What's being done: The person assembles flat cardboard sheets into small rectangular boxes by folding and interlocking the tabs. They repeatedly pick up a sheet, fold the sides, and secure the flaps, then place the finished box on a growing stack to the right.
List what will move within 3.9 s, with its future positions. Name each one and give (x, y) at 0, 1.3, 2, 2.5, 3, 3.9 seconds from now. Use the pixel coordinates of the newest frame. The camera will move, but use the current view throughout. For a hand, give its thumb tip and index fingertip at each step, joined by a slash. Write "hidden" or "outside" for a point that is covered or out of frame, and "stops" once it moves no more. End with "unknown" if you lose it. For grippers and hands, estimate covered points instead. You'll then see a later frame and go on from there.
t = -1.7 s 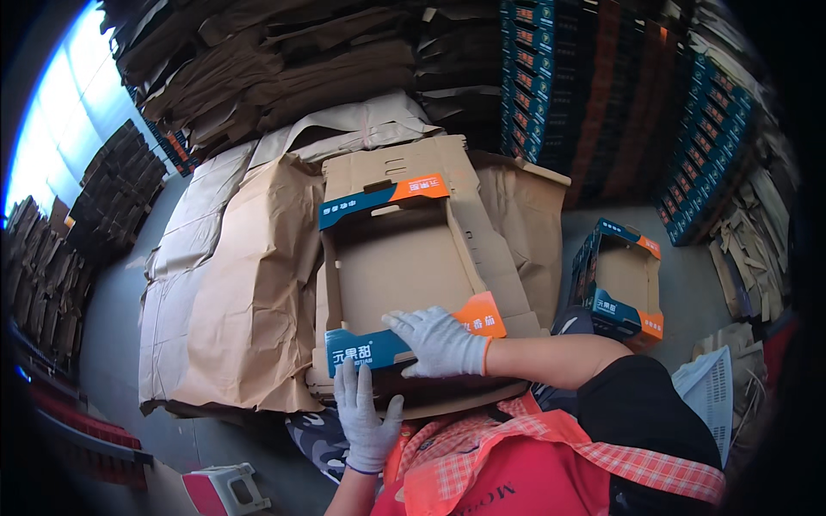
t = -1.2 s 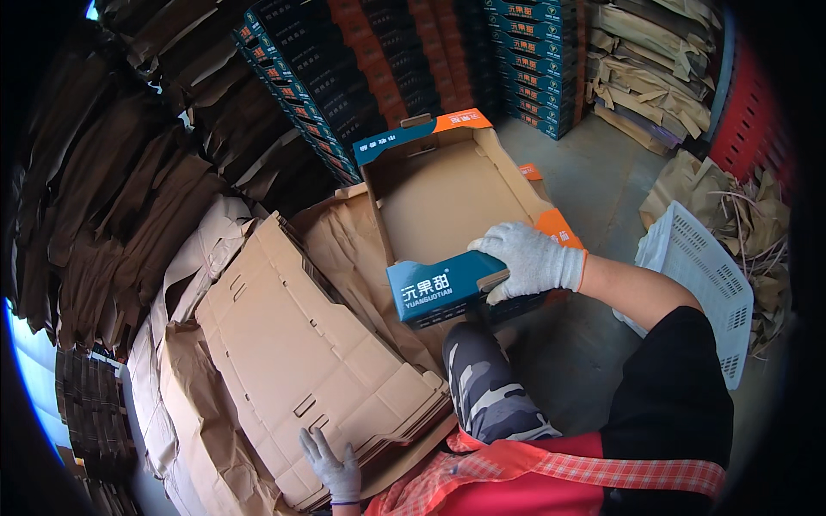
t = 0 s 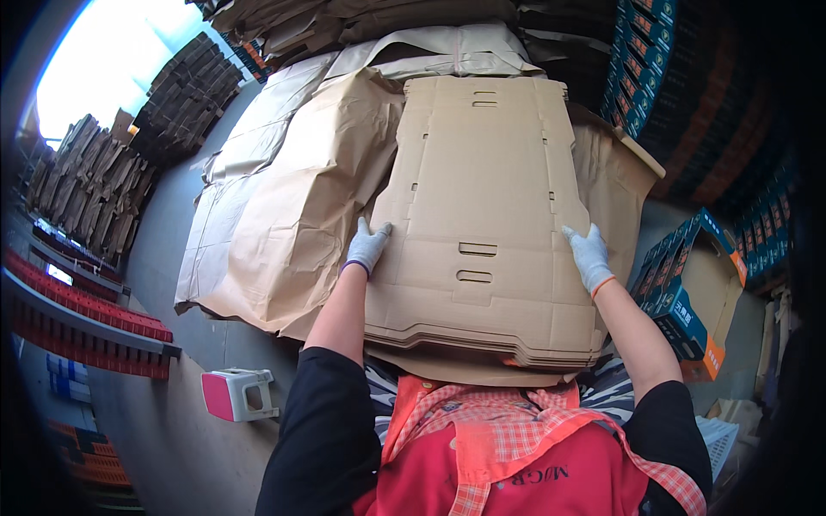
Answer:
teal and orange cardboard box: (480, 213) (444, 223) (471, 348) (411, 286) (496, 221) (473, 245)
left hand: (390, 225)/(358, 215) (425, 232)/(411, 200) (441, 446)/(455, 411) (284, 370)/(296, 367) (392, 293)/(387, 286) (337, 321)/(347, 313)
right hand: (561, 228)/(590, 223) (593, 249)/(583, 223) (566, 457)/(549, 420) (581, 352)/(602, 335) (639, 305)/(648, 289) (602, 346)/(614, 325)

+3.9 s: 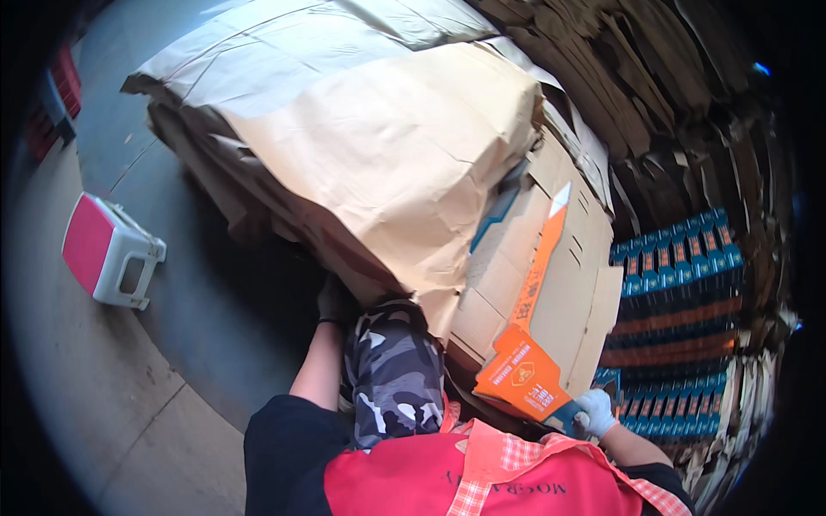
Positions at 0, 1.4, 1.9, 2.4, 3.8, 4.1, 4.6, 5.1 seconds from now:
teal and orange cardboard box: (555, 310) (560, 309) (595, 294) (663, 370) (650, 328) (653, 318) (678, 363) (668, 334)
left hand: (330, 262)/(336, 257) (484, 315)/(468, 303) (419, 292)/(432, 284) (538, 455)/(529, 452) (708, 384)/(721, 329) (553, 475)/(631, 402) (630, 427)/(677, 388) (629, 435)/(651, 351)
right hand: (567, 419)/(573, 409) (582, 385)/(568, 375) (620, 397)/(612, 382) (661, 412)/(662, 394) (664, 364)/(670, 337) (669, 364)/(679, 332) (659, 368)/(657, 358) (652, 376)/(653, 373)

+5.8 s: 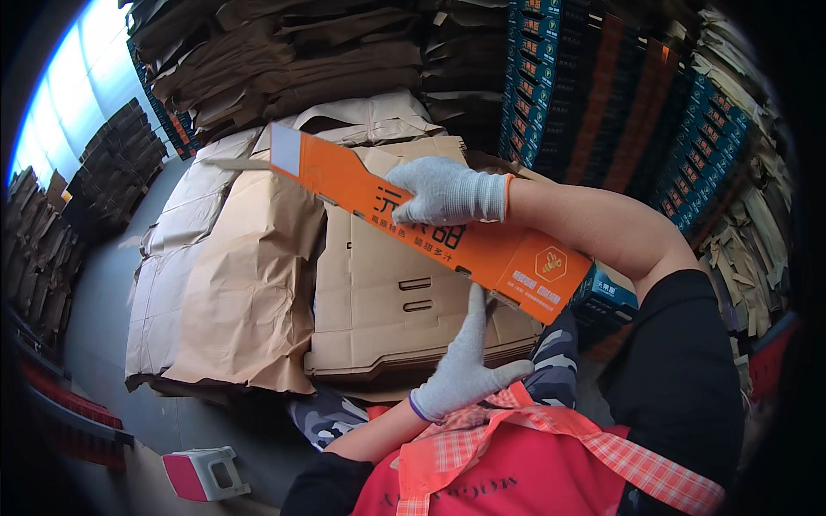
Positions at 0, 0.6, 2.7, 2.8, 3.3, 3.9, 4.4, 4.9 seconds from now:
teal and orange cardboard box: (419, 226) (451, 276) (410, 276) (409, 280) (417, 263) (517, 216) (511, 220) (414, 223)
left hand: (527, 368)/(483, 286) (384, 354)/(391, 335) (535, 282)/(473, 233) (543, 289)/(480, 238) (395, 300)/(399, 265) (574, 325)/(577, 248) (589, 326)/(520, 242) (430, 372)/(404, 334)
right hand: (406, 219)/(406, 201) (532, 337)/(511, 322) (519, 195)/(529, 198) (502, 201)/(516, 202) (467, 227)/(454, 176) (580, 204)/(567, 200) (545, 259)/(554, 251) (392, 324)/(374, 282)

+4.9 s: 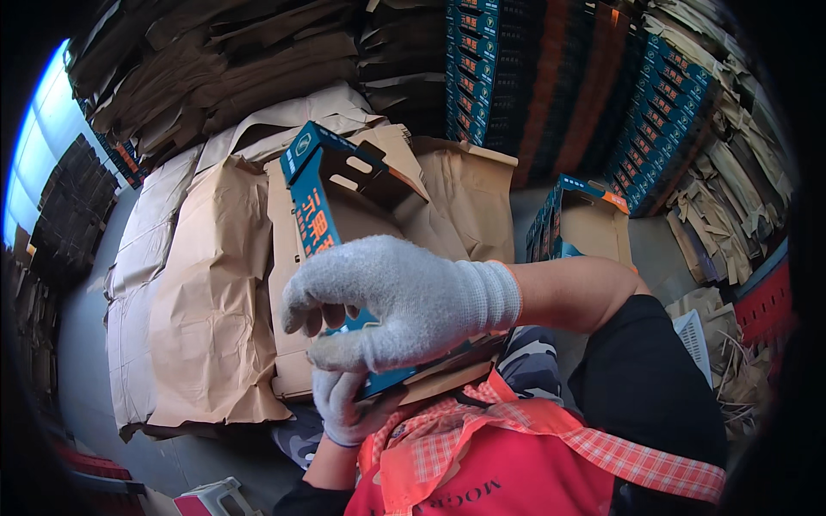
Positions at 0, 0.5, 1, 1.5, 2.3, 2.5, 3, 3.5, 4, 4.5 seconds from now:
teal and orange cardboard box: (355, 232) (473, 231) (602, 219) stops
teal and orange cardboard box: (294, 335) (294, 335) (294, 335) (388, 250) (368, 258) (379, 259) (389, 311) (371, 280) (348, 247) (367, 261)
left hand: (400, 386)/(363, 355) (351, 391)/(334, 362) (409, 366)/(404, 335) (266, 286)/(252, 284) (340, 289)/(307, 274) (312, 356)/(313, 332) (389, 421)/(374, 408) (333, 343)/(316, 317) (413, 348)/(423, 338) (493, 298)/(430, 209)
right hand: (340, 360)/(313, 314) (487, 318)/(476, 269) (604, 271)/(604, 240) (439, 254)/(459, 232) (419, 285)/(417, 253) (498, 251)/(479, 242) (506, 378)/(483, 369) (459, 295)/(450, 264) (520, 235)/(477, 154) (438, 175)/(448, 155)

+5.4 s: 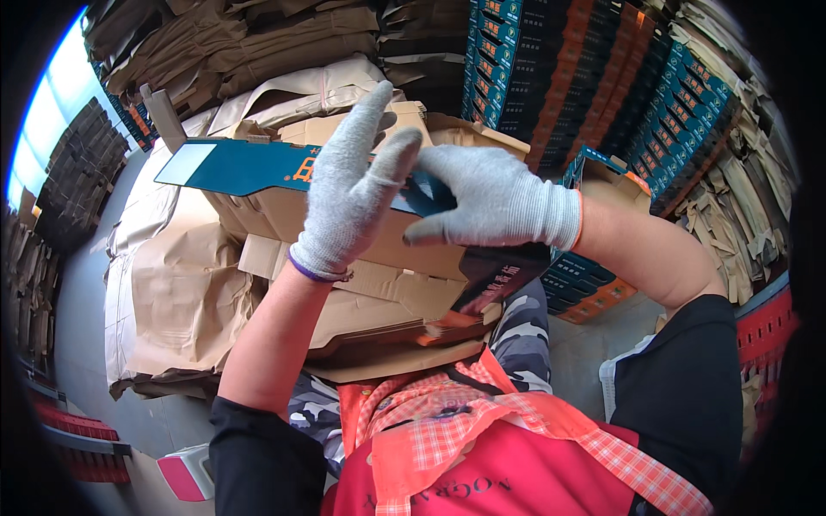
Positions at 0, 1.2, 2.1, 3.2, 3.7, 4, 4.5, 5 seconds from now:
teal and orange cardboard box: (355, 213) (419, 159) (332, 197) (393, 288) (396, 231) (367, 203) (346, 235) (349, 253)
left hand: (440, 156)/(399, 97) (525, 287)/(411, 200) (421, 430)/(440, 358) (334, 426)/(351, 407) (328, 307)/(316, 291) (415, 319)/(433, 315) (466, 248)/(398, 192) (481, 265)/(415, 181)
right hand: (421, 217)/(417, 168) (451, 226)/(469, 207) (410, 193)/(396, 192) (510, 362)/(481, 352) (470, 230)/(458, 206) (431, 212)/(382, 149) (455, 144)/(457, 117) (418, 165)/(434, 173)

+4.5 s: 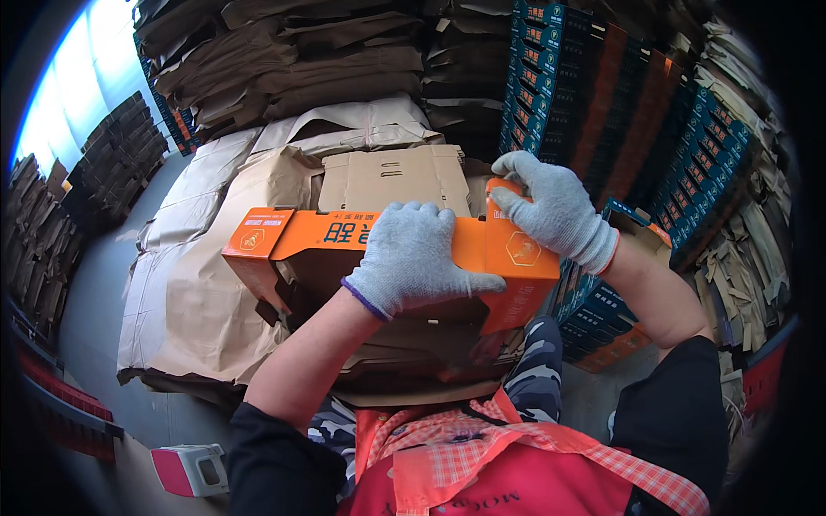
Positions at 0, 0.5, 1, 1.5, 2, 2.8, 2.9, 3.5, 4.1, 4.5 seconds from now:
teal and orange cardboard box: (387, 271) (396, 289) (407, 253) (491, 218) (488, 225) (393, 266) (431, 255) (648, 250) (642, 255) (643, 246)
left hand: (495, 293)/(438, 236) (508, 309)/(455, 228) (389, 445)/(342, 326) (559, 316)/(546, 231) (562, 340)/(502, 261) (379, 409)/(366, 379) (429, 409)/(439, 382) (621, 347)/(628, 324) (612, 363)/(623, 352) (483, 340)/(495, 307)
right hand: (493, 197)/(497, 171) (458, 213)/(471, 221) (486, 201)/(480, 187) (562, 199)/(551, 184) (479, 266)/(488, 258) (414, 341)/(405, 301) (456, 320)/(456, 281) (656, 298)/(668, 273) (648, 300)/(655, 271) (618, 295)/(627, 265)

